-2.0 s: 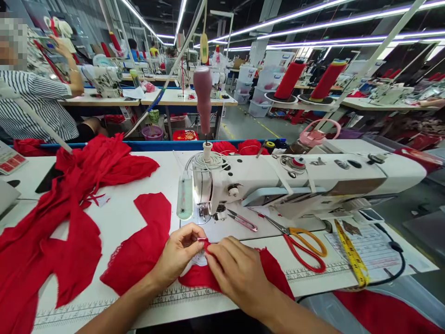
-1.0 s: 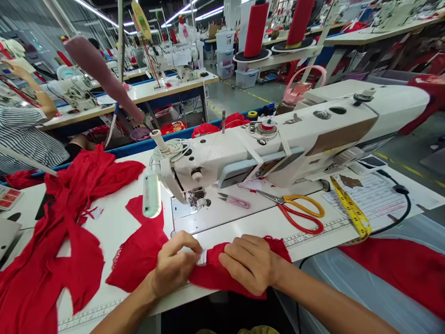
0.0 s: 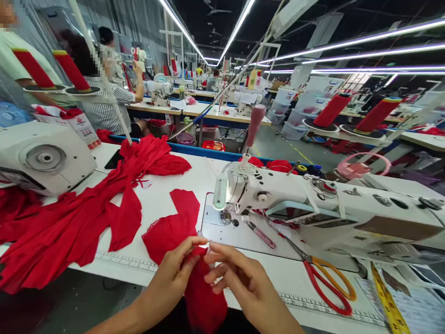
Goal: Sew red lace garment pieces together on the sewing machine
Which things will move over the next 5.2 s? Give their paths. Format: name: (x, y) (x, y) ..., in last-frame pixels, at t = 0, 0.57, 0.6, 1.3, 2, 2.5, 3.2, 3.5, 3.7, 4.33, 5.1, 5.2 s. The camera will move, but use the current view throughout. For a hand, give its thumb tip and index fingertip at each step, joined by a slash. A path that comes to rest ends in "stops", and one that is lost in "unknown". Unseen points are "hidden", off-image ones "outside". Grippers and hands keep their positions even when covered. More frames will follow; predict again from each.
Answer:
red lace garment with white label: (198, 283) (175, 264) (175, 265) (186, 272) (189, 252) (190, 257) (191, 275) (190, 284) (189, 287) (207, 297) (234, 278) (232, 278)
left hand: (201, 251)/(208, 242) (187, 234)/(189, 240) (188, 236)/(190, 241) (205, 243)/(204, 251) (206, 245)/(203, 254) (209, 251)/(210, 261) (212, 245)/(207, 257) (214, 246)/(206, 261) (215, 246)/(209, 262) (216, 248)/(215, 247) (228, 271)/(226, 258) (224, 272)/(224, 255)
right hand: (222, 264)/(207, 246) (200, 243)/(202, 249) (201, 242)/(203, 248) (208, 240)/(210, 249) (208, 244)/(207, 247) (209, 250)/(205, 246) (213, 247)/(207, 242) (214, 248)/(214, 254) (214, 249)/(215, 255) (213, 269)/(215, 244) (245, 243)/(239, 249) (243, 242)/(239, 251)

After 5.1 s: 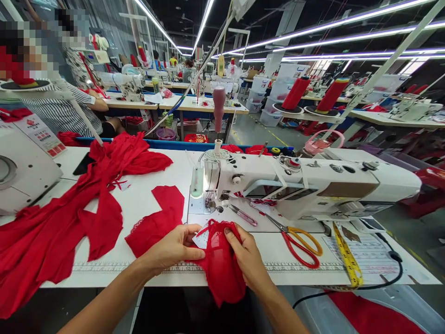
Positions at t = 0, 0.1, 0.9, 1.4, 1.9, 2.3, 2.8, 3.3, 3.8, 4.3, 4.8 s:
red lace garment with white label: (217, 260) (216, 261) (204, 256) (173, 248) (183, 240) (189, 236) (191, 251) (195, 253) (207, 248) (204, 252) (197, 257)
pink thread snips: (243, 215) (243, 215) (243, 215) (243, 215) (243, 215) (243, 215) (243, 215) (243, 215) (243, 215) (238, 210) (216, 236)
left hand: (211, 255)/(209, 244) (207, 257)/(207, 242) (190, 222)/(194, 224) (157, 204)/(163, 197) (171, 242)/(179, 235) (203, 266)/(206, 260) (182, 228)/(188, 223) (178, 225)/(188, 223) (188, 226)/(201, 227) (187, 227)/(197, 233) (191, 230)/(196, 237)
right hand: (225, 226)/(221, 233) (223, 225)/(221, 235) (206, 263)/(200, 238) (192, 253)/(188, 255) unknown

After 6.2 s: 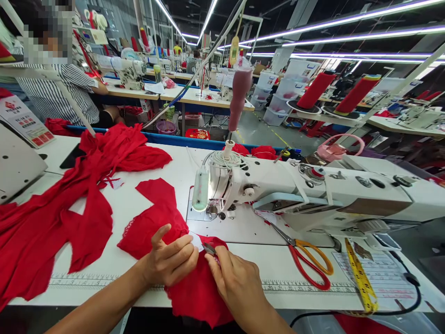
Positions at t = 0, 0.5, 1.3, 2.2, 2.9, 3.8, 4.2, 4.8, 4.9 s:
right hand: (212, 254)/(216, 264) (216, 251)/(218, 259) (212, 258)/(216, 267) (213, 262)/(217, 271) (213, 262)/(216, 272) (211, 259)/(213, 267) (213, 254)/(214, 256) (212, 263)/(216, 274) (211, 263)/(216, 273)

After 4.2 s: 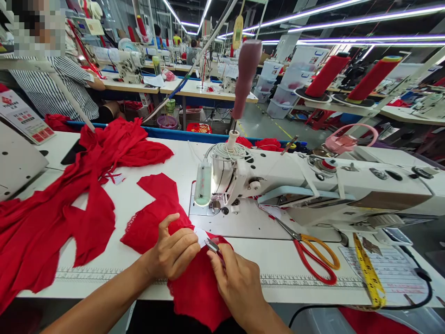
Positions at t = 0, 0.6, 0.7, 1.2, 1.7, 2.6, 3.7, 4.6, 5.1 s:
pink thread snips: (214, 248) (213, 254) (213, 252) (211, 249) (217, 257) (254, 220) stops
pink-handled awl: (245, 81) (245, 81) (245, 81) (245, 81) (245, 81) (245, 81) (302, 90) (220, 264) (220, 264)
left hand: (193, 246)/(197, 251) (192, 248)/(198, 252) (192, 248)/(198, 253) (191, 249)/(198, 253) (192, 246)/(194, 256) (194, 233)/(196, 242) (186, 242)/(195, 247) (192, 245)/(197, 250) (192, 246)/(199, 249)
right hand: (216, 249)/(217, 250) (215, 259)/(219, 269) (214, 258)/(219, 268) (213, 254)/(215, 261) (213, 257)/(217, 268) (215, 240)/(209, 230) (293, 83)/(258, 111) (217, 256)/(216, 274) (216, 255)/(216, 274)

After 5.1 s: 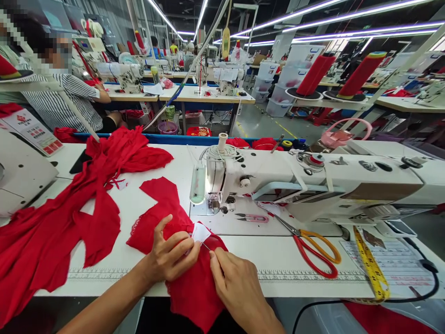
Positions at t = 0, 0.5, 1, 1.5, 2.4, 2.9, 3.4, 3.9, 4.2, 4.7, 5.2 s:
red lace garment with white label: (195, 276) (195, 279) (196, 273) (190, 279) (191, 279) (190, 280) (189, 283) (196, 276) (195, 280) (193, 287) (191, 285)
pink-handled awl: (219, 260) (219, 259) (230, 252) (216, 262) (216, 263) (214, 263) (214, 258) (235, 244) (222, 244) (216, 245) (215, 238)
right hand: (215, 252)/(216, 270) (214, 249)/(214, 269) (224, 242)/(224, 262) (211, 256)/(213, 274) (211, 257)/(213, 276) (209, 255)/(209, 275) (208, 250)/(205, 267) (227, 235)/(221, 237) (209, 241)/(208, 241) (207, 241)/(208, 249) (212, 237)/(206, 242)

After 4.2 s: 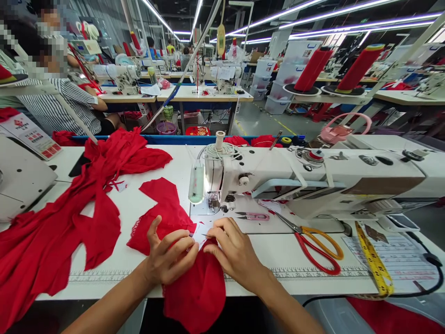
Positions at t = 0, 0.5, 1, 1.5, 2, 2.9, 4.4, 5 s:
red lace garment with white label: (196, 280) (194, 288) (192, 285) (193, 285) (192, 269) (188, 251) (187, 256) (189, 260)
pink-handled awl: (222, 243) (217, 244) (215, 238) (221, 251) (219, 239) (219, 226) (222, 227) (223, 229)
left hand: (191, 243)/(197, 248) (195, 248)/(199, 253) (194, 246)/(200, 247) (191, 250)/(196, 255) (194, 231)/(196, 234) (200, 219)/(199, 225) (200, 226)/(198, 233) (202, 227)/(203, 234)
right hand: (209, 241)/(208, 241) (208, 241)/(209, 249) (213, 237)/(207, 242) (218, 245)/(218, 253) (203, 237)/(197, 234) (207, 221)/(204, 217) (209, 222)/(207, 225) (210, 227)/(210, 237)

